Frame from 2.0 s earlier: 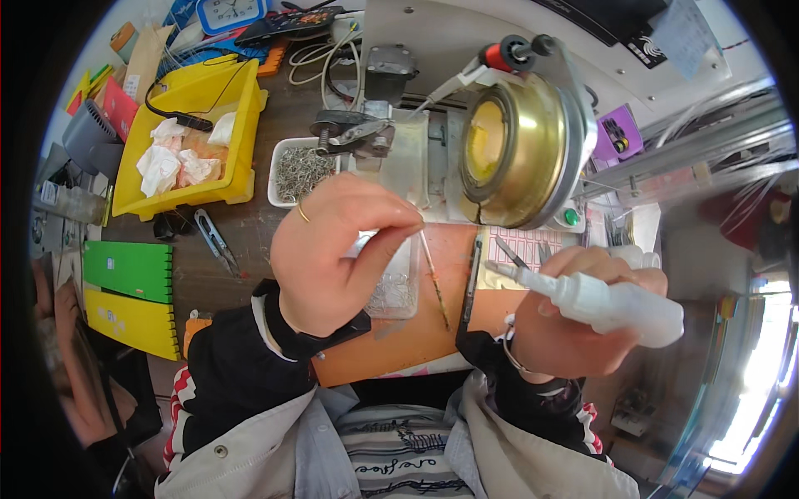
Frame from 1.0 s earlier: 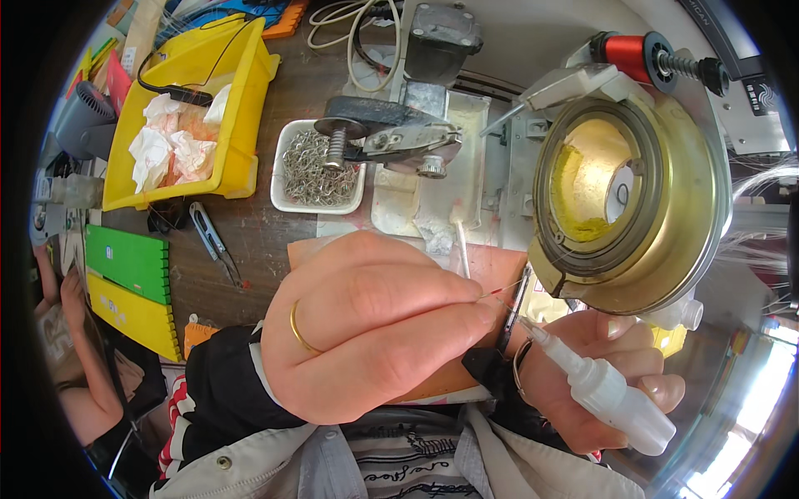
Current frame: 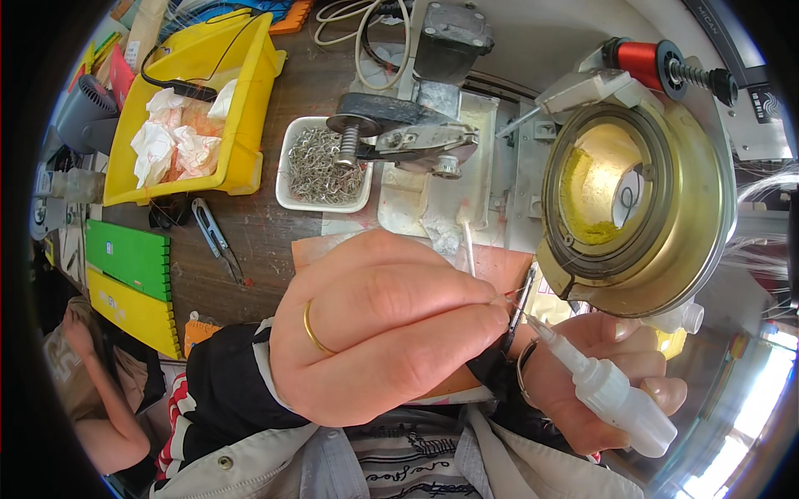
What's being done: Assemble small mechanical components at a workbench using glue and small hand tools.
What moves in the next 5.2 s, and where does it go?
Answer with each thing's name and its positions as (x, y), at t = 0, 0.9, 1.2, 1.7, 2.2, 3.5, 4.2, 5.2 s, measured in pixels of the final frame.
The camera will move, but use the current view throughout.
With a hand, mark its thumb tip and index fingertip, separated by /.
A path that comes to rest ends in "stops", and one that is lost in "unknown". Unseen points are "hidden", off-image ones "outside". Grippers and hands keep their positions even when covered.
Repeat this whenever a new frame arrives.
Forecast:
white glue bottle with nozzle: (617, 398) (699, 482) (744, 407) (700, 309) (709, 323) stops
slim black utility knife: (521, 307) (521, 307) (521, 307) (521, 307) (521, 307) (565, 382) (555, 383) (544, 374)
small fishing hook with clear line: (511, 293) (454, 253) (455, 239) (446, 239) (479, 247) (516, 276) (510, 284) (538, 158)
left hand: (457, 313)/(493, 316) (434, 243)/(441, 253) (427, 229)/(431, 230) (422, 234)/(427, 235) (441, 246)/(453, 250) (468, 286)/(482, 298) (479, 296)/(491, 302) (504, 170)/(502, 159)
right hand: (609, 460)/(651, 393) (696, 481)/(718, 425) (749, 400)/(747, 383) (697, 314)/(703, 305) (513, 329)/(533, 317) (545, 451)/(540, 411) (578, 430)/(542, 409) (620, 374)/(647, 348)

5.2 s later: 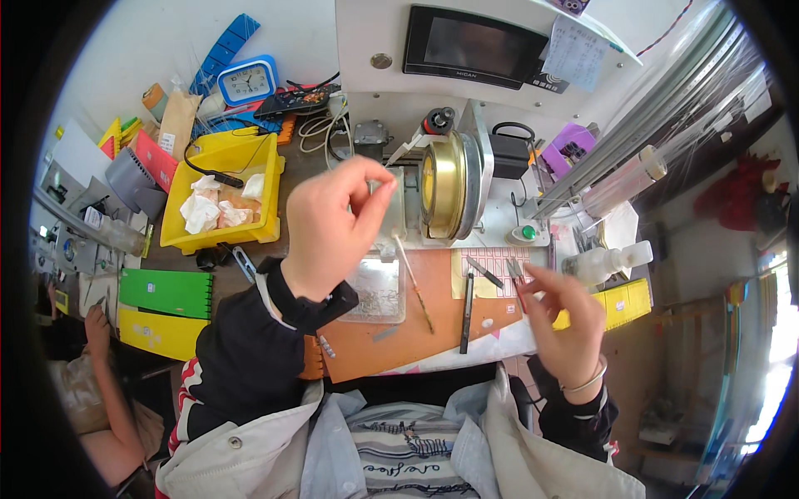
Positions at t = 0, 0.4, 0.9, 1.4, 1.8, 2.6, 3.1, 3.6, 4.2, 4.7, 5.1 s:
small fishing hook with clear line: (397, 181) (428, 179) (408, 181) (538, 322) (542, 326) (407, 215) (407, 207) (416, 209) (461, 244) (531, 269) (550, 281)
left hand: (385, 190)/(382, 186) (413, 182)/(414, 174) (395, 192)/(399, 178) (506, 314)/(526, 302) (526, 321)/(536, 316) (388, 213)/(390, 209) (387, 210)/(390, 204) (401, 214)/(405, 210) (441, 245)/(450, 240) (491, 269)/(514, 262) (516, 279)/(538, 274)
right hand: (527, 298)/(526, 266) (483, 202)/(481, 182) (494, 214)/(499, 211) (527, 339)/(533, 329) (531, 341)/(536, 333) (560, 222)/(575, 193) unknown

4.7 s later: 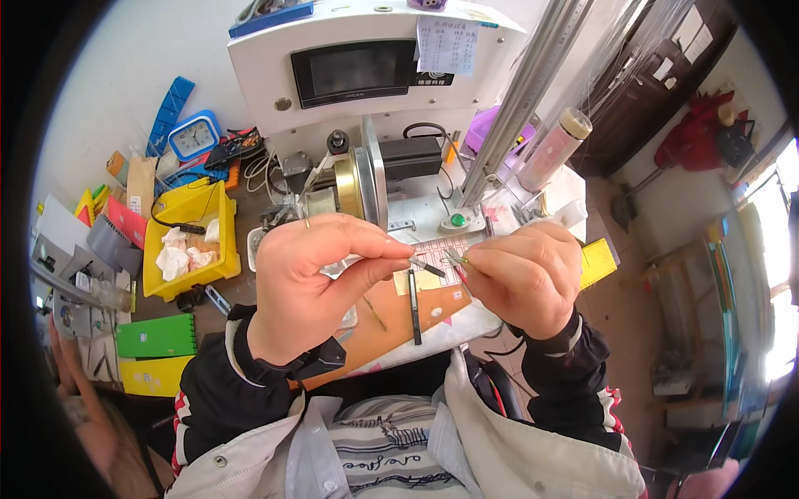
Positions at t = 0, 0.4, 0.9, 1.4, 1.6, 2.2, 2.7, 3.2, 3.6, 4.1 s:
long yellow board with hooks and lines: (592, 263) (592, 263) (592, 263) (592, 263) (592, 263) (592, 263) (592, 263) (592, 263) (592, 263) (622, 306)
small fishing hook with clear line: (417, 254) (442, 262) (457, 265) (365, 243) (419, 279) (544, 381) (605, 375) (621, 300) (595, 280) (589, 281)
left hand: (384, 262)/(397, 252) (408, 266)/(422, 257) (430, 270)/(441, 262) (352, 246)/(358, 239) (414, 284)/(423, 279) (536, 386)/(546, 383) (541, 359)/(558, 328) (500, 326)/(522, 294) stops
right hand: (471, 254)/(480, 254) (474, 257)/(489, 255) (468, 268)/(476, 264) (579, 300)/(570, 303) (611, 333)/(605, 332) (539, 390)/(539, 377) (606, 381)/(609, 376) (621, 306)/(616, 305) (595, 281)/(590, 283) (589, 281)/(586, 283)

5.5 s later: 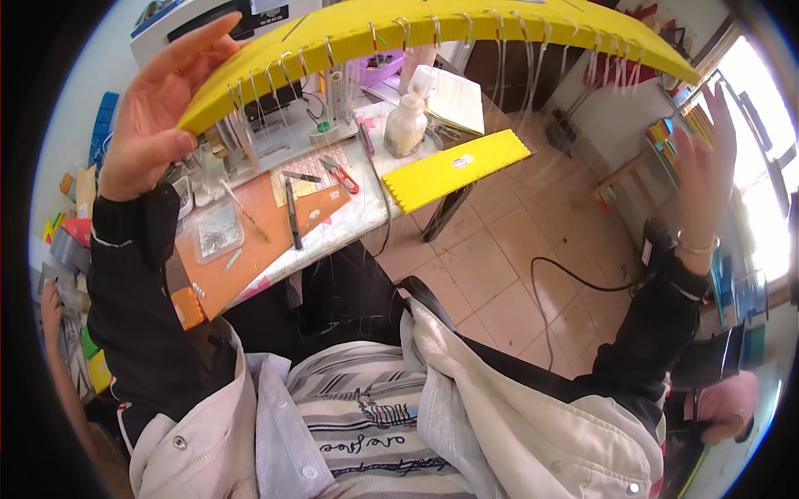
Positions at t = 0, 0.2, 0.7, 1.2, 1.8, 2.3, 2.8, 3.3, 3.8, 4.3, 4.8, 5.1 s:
long yellow board with hooks and lines: (437, 22) outside hidden hidden outside hidden hidden hidden outside outside outside (351, 22)
left hand: (182, 146)/(229, 29) (110, 151)/(160, 24) (74, 109)/(96, 76) (71, 122)/(87, 92) unknown
right hand: (686, 119)/(704, 86) (642, 61)/(637, 24) unknown

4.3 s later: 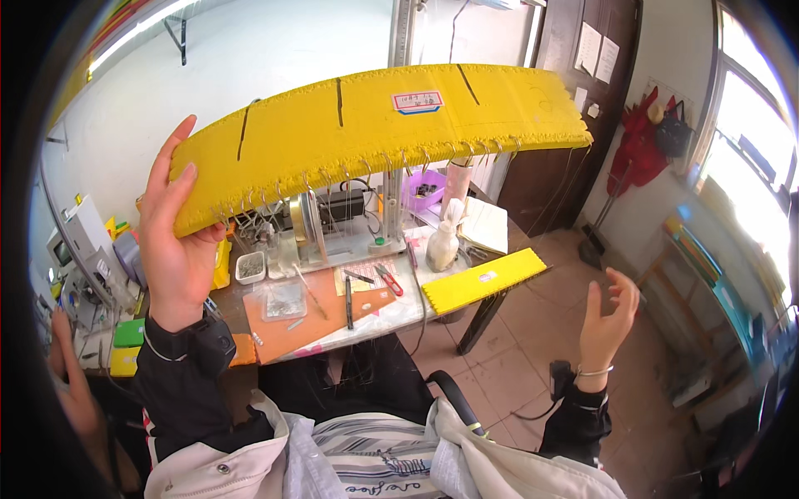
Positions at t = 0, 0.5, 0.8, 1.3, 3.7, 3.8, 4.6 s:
long yellow board with hooks and lines: (381, 122) (418, 159) (397, 190) (434, 202) hidden hidden hidden
left hand: (180, 163)/(189, 119) (220, 208)/(211, 144) (248, 248)/(206, 175) (336, 223)/(322, 177) (350, 329)/(368, 333) (349, 353)/(368, 354) (302, 294)/(317, 303)
right hand: (598, 282)/(610, 275) (501, 207)/(517, 200) (488, 218)/(499, 213) (574, 204)/(565, 210) (448, 37)/(437, 32) (377, 22)/(374, 29) outside

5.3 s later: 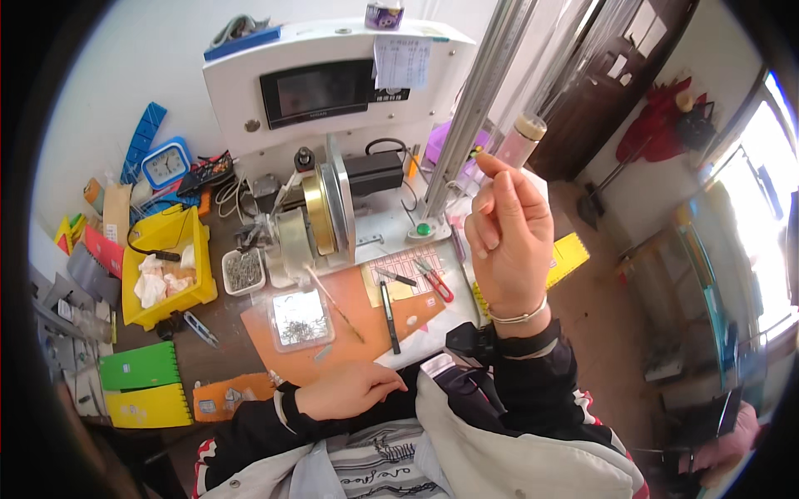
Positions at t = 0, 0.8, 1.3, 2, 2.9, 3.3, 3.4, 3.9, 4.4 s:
left hand: (393, 389)/(399, 389) (349, 357)/(357, 339) (349, 340)/(357, 320) (306, 223)/(312, 173) (281, 311)/(272, 305) (287, 307)/(282, 302) (286, 314)/(282, 308) (289, 314)/(283, 310) (280, 316)/(273, 305)
right hand: (507, 179)/(480, 156) (450, 198)/(447, 202) (424, 197)/(419, 203) (327, 218)/(321, 221) (352, 344)/(339, 323) (346, 346)/(340, 333) (350, 347)/(343, 336) (346, 348)/(342, 336) (310, 314)/(309, 302)

